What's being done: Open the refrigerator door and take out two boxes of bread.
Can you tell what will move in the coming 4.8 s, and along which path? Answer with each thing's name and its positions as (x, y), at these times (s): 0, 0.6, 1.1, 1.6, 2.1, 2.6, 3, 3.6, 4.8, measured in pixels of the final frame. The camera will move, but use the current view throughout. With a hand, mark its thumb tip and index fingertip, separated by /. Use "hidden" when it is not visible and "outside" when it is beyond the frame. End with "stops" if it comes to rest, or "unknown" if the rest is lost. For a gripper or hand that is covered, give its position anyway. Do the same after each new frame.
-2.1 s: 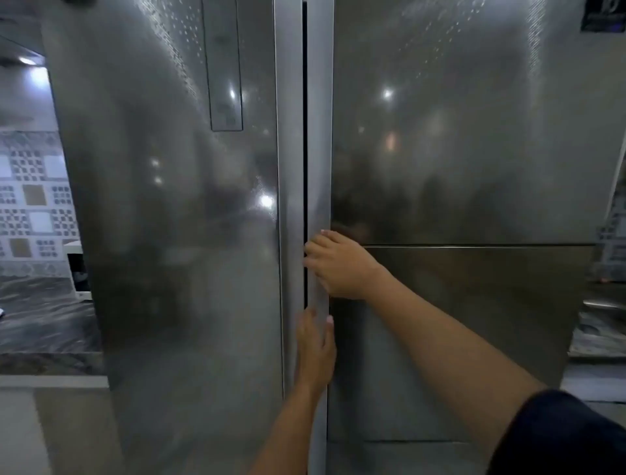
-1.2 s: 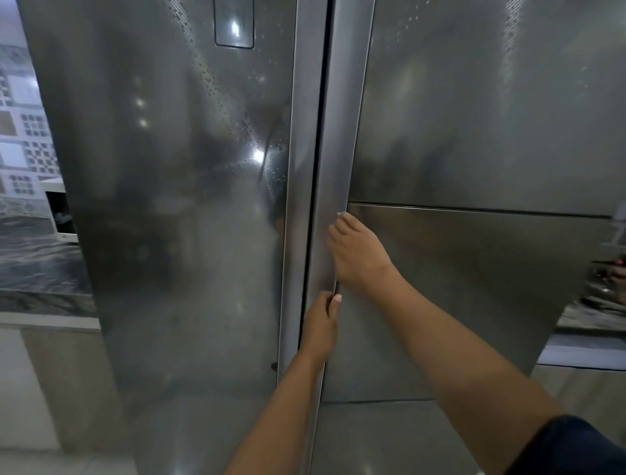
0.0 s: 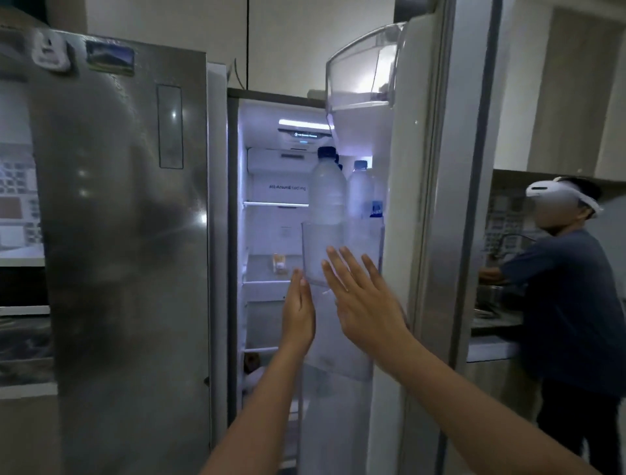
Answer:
stainless steel refrigerator door with bottle shelves: (401, 284) (447, 289) (473, 281) (491, 279) (514, 295) stops
left hand: (307, 279)/(301, 267) (411, 250)/(389, 229) (462, 258)/(449, 225) (478, 267)/(475, 235) (405, 271)/(403, 249) (291, 275)/(284, 265) (277, 269)/(267, 269) (289, 270)/(278, 267) (293, 276)/(279, 260)
right hand: (344, 295)/(331, 260) (444, 276)/(448, 232) (502, 281)/(527, 236) (527, 270)/(554, 229) (463, 278)/(468, 254) (328, 280)/(326, 266) (319, 273)/(328, 269) (305, 271)/(317, 268) (303, 272)/(318, 260)

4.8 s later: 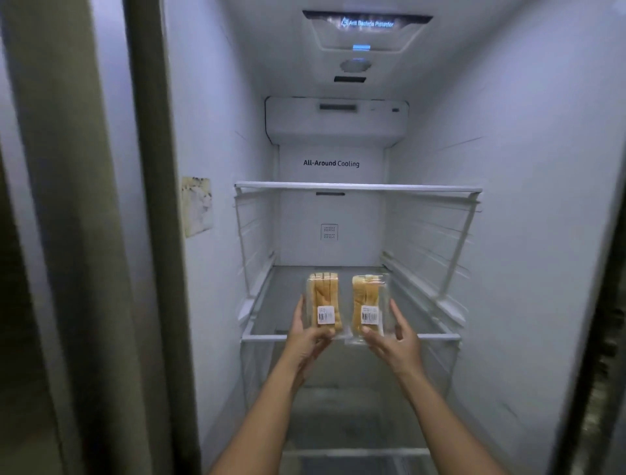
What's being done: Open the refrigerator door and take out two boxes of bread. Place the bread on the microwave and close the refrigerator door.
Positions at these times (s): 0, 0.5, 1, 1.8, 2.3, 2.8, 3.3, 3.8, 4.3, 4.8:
clear plastic box of sliced bread: (325, 302) outside hidden hidden outside outside outside outside outside outside
clear plastic box of sliced bread: (369, 304) outside hidden outside outside outside (3, 248) (24, 249) (32, 248) (29, 248)
left hand: (335, 339)/(308, 298) outside unknown
right hand: (357, 330)/(388, 300) outside unknown

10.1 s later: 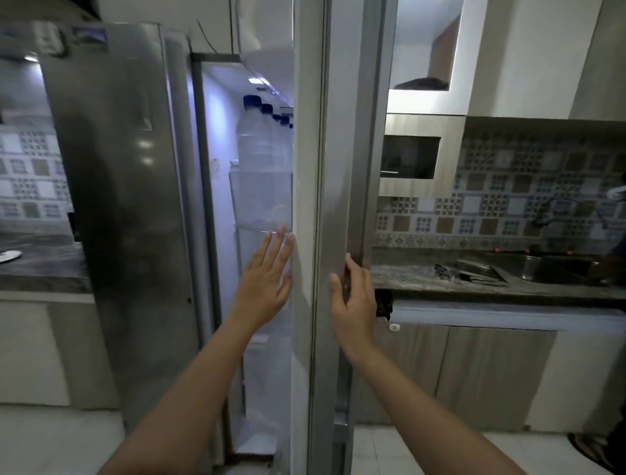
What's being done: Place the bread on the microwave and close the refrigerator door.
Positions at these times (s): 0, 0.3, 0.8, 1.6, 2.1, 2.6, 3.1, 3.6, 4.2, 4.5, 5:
stainless steel refrigerator door with bottle shelves: (318, 260) (297, 248) (298, 218) (279, 197) (285, 196) (289, 194) (291, 196) (224, 197) hidden hidden hidden
left hand: (290, 271)/(288, 233) (256, 262)/(250, 228) (215, 223)/(199, 196) (221, 191)/(220, 165) (237, 190)/(233, 165) (240, 188)/(235, 168) (234, 200)/(232, 179) (127, 231)/(129, 216) outside outside (16, 209)/(18, 201)
right hand: (333, 274)/(346, 253) (284, 280)/(286, 254) (267, 239)/(271, 218) (255, 198)/(261, 178) (271, 199)/(268, 172) (269, 208)/(268, 181) (262, 211)/(260, 191) (155, 231)/(149, 226) (5, 250)/outside outside (47, 215)/(47, 213)

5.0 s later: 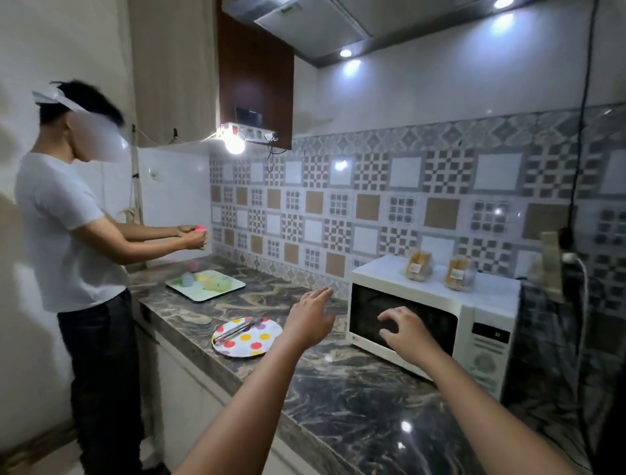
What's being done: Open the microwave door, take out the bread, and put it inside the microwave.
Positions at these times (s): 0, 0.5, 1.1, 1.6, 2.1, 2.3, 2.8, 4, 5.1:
white microwave door with dark window: (403, 326) (403, 326) (403, 326) (398, 325) (385, 335) (370, 336) (327, 333) (321, 329) (309, 322)
left hand: (332, 311)/(332, 286) (435, 304)/(436, 298) (464, 336)/(453, 340) (457, 346)/(445, 353) (421, 358)/(417, 364) (384, 358)/(385, 363) (285, 332)/(293, 326) (256, 319)/(259, 315) (406, 253)/(400, 252)
right hand: (381, 330)/(375, 321) (480, 310)/(478, 300) (500, 319)/(500, 306) (506, 323)/(506, 311) (427, 314)/(425, 311) (391, 323)/(389, 319) (293, 315)/(296, 304) (273, 315)/(280, 300) (455, 275)/(459, 272)

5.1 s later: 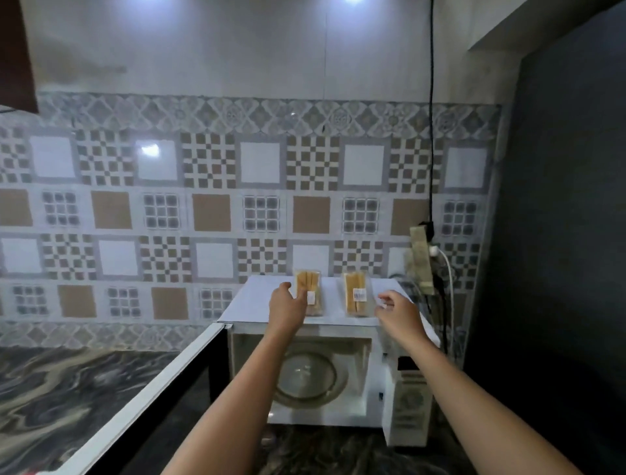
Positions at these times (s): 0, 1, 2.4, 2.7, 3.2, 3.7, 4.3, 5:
clear plastic box of sliced bread: (309, 292) (315, 291) outside outside stops
clear plastic box of sliced bread: (357, 293) (348, 292) outside outside outside stops
left hand: (304, 286)/(288, 282) (326, 305)/(315, 292) outside outside outside outside outside outside
right hand: (377, 307)/(376, 299) (348, 311)/(355, 296) outside outside outside outside outside outside

